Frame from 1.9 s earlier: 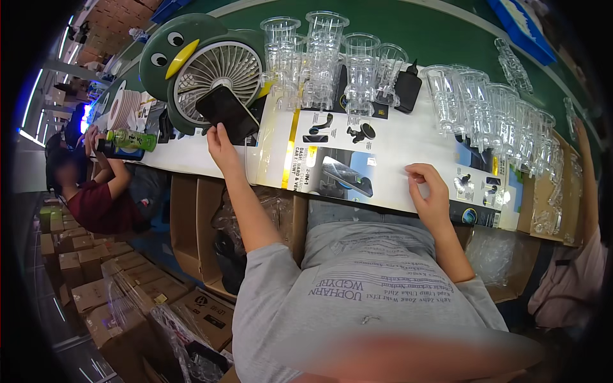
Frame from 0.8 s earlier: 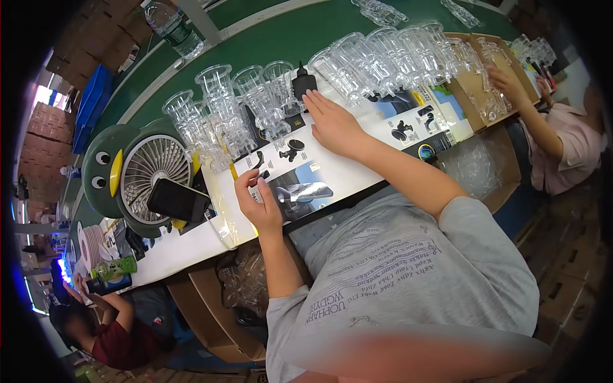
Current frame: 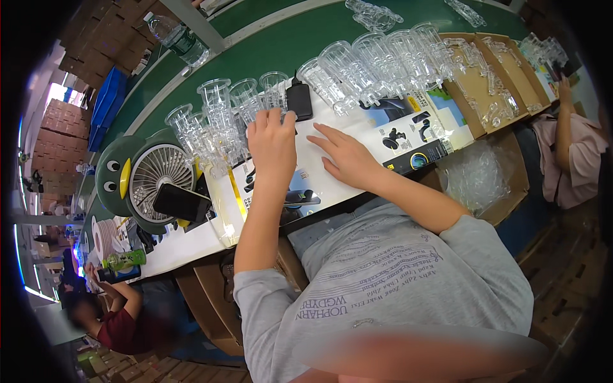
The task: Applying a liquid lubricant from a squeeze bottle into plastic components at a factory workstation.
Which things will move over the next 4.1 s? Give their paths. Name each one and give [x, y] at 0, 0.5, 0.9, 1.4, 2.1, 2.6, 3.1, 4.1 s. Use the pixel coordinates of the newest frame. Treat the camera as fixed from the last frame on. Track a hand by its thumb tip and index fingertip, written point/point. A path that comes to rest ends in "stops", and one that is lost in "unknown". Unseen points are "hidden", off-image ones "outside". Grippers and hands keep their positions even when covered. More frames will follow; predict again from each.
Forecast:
black squeeze bottle: [299, 100] [299, 100] [299, 100] [301, 103] [303, 106] [295, 109] [286, 119] [376, 147]
clear plastic flanged cup part: [275, 92] [287, 88] [275, 118] [299, 191] [291, 191] [288, 188] [288, 191] [291, 203]
left hand: [286, 126]/[289, 119] [287, 107]/[289, 102] [269, 155]/[270, 148] [296, 225]/[299, 216] [291, 223]/[289, 217] [288, 219]/[287, 213] [279, 226]/[279, 211] [315, 211]/[278, 183]
right hand: [328, 158]/[313, 135] [345, 170]/[332, 158] [357, 174]/[342, 163] [309, 108]/[301, 103] [298, 104]/[296, 99] [293, 108]/[290, 107] [299, 117]/[268, 99] [387, 130]/[363, 120]

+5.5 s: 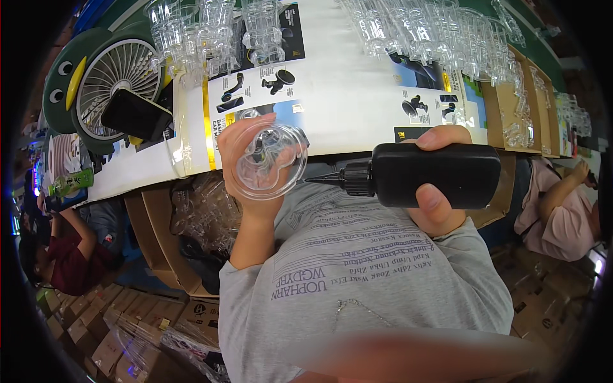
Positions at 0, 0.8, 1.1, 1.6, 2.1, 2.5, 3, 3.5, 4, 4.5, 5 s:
black squeeze bottle: [426, 176] [418, 173] [420, 172] [425, 170] [431, 168] [436, 167] [434, 166] [433, 166] [432, 166] [435, 165] [439, 162]
clear plastic flanged cup part: [271, 159] [271, 163] [271, 165] [270, 168] [272, 171] [274, 175] [275, 178] [274, 175] [273, 177] [275, 177] [283, 176]
left hand: [301, 142]/[267, 123] [298, 144]/[257, 128] [298, 144]/[260, 128] [299, 147]/[258, 130] [303, 150]/[261, 134] [303, 155]/[265, 137] [310, 163]/[268, 141] [308, 167]/[263, 141] [312, 171]/[260, 150] [307, 175]/[258, 144] [310, 179]/[269, 145]
right hand: [410, 190]/[406, 137] [406, 189]/[404, 132] [408, 185]/[406, 132] [413, 182]/[410, 129] [421, 180]/[416, 128] [432, 179]/[433, 120] [431, 177]/[432, 116] [425, 175]/[423, 121] [423, 176]/[419, 122] [426, 178]/[425, 122] [429, 174]/[428, 118]

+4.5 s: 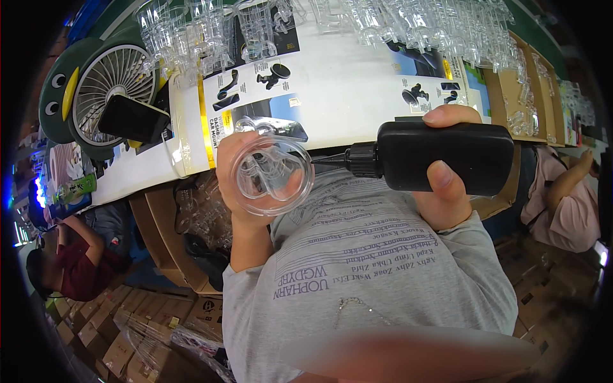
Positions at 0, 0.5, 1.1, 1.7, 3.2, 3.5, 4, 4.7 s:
black squeeze bottle: [436, 157] [441, 154] [438, 152] [440, 149] [424, 119] [388, 99] [291, 96] [230, 101]
clear plastic flanged cup part: [272, 173] [279, 172] [281, 175] [282, 174] [237, 164] [225, 147] [176, 181] [201, 193]
left hand: [305, 170]/[252, 141] [307, 174]/[263, 142] [309, 170]/[281, 137] [304, 179]/[264, 145] [230, 169]/[215, 130] [213, 156]/[206, 124] [159, 196]/[156, 160] [200, 207]/[185, 167]
right hand: [426, 171]/[423, 111] [429, 166]/[427, 107] [433, 165]/[430, 101] [432, 159]/[428, 102] [421, 138]/[420, 73] [410, 109]/[378, 76] [314, 93]/[299, 96] [266, 126]/[258, 82]

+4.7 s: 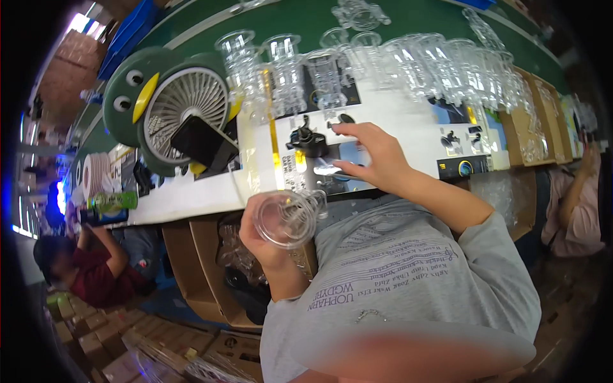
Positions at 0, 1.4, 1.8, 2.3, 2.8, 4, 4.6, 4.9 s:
clear plastic flanged cup part: [289, 217] outside outside [476, 128] [442, 160] [413, 173] [393, 206] [380, 219]
clear plastic body with side tubes: [361, 14] outside outside [403, 210] [302, 183] [306, 177] [304, 222] [309, 249]
left hand: [292, 229]/[271, 194] [389, 189]/[396, 185] [395, 180]/[405, 161] [414, 237]/[426, 187] [264, 222]/[237, 161] [267, 207]/[251, 160] [287, 315]/[224, 204] [305, 335]/[238, 238]
right hand: [342, 166]/[339, 128] outside outside [468, 150]/[443, 141] [448, 194]/[450, 139] [430, 182]/[435, 153] [417, 200]/[410, 175] [400, 212]/[397, 193]

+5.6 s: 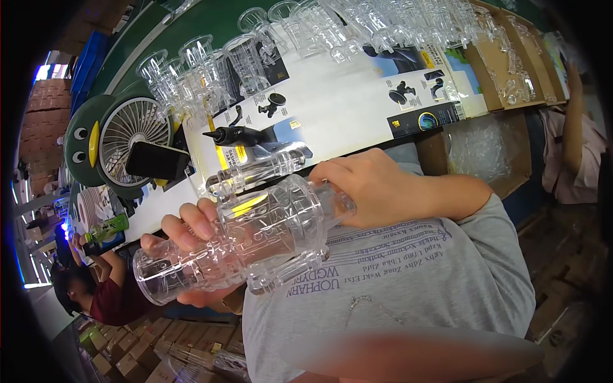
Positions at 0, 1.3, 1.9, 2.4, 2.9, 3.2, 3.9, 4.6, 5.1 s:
black squeeze bottle: [238, 137] [238, 137] [238, 137] [268, 136] [350, 127] [379, 130] [405, 115] [424, 121] [408, 162]
clear plastic flanged cup part: [314, 206] outside outside outside outside outside outside hidden hidden
clear plastic body with side tubes: [233, 239] outside outside outside outside outside outside hidden hidden
clear plastic flanged cup part: [247, 65] [247, 65] [247, 65] [247, 65] [247, 65] [243, 57] [271, 105] [283, 153] [287, 169]
left hand: [190, 320]/[140, 245] [190, 247]/[178, 223] [228, 174]/[202, 151] [275, 147]/[256, 124] [328, 118]/[329, 118] [264, 71]/[238, 63] [291, 114]/[254, 99] [313, 160]/[277, 128] [307, 161]/[285, 138]
right hand: [342, 200]/[320, 182] outside outside [379, 110]/[357, 108] [353, 132]/[338, 115] [360, 148]/[366, 104] [392, 130]/[395, 90] [421, 131]/[416, 86] [402, 190]/[384, 137]

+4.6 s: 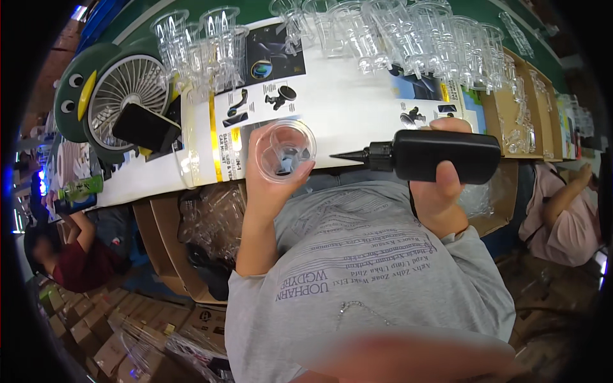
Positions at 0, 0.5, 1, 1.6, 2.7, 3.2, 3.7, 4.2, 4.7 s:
black squeeze bottle: [438, 156] [419, 193] [416, 194] [417, 195] [422, 192] [426, 190] [430, 189] stops
clear plastic flanged cup part: [285, 151] [286, 170] [285, 170] [284, 174] [280, 181] [279, 183] stops
left hand: [313, 165]/[285, 124] [308, 166]/[292, 137] [307, 169]/[287, 137] [305, 170]/[291, 141] [306, 182]/[288, 148] [310, 191]/[288, 153] [311, 195]/[290, 156] [307, 198]/[272, 161] [302, 204]/[262, 155]
right hand: [436, 166]/[437, 120] [404, 218]/[400, 163] [404, 219]/[399, 162] [408, 222]/[404, 161] [412, 215]/[405, 155] [424, 223]/[418, 154] [431, 224]/[427, 153] stops

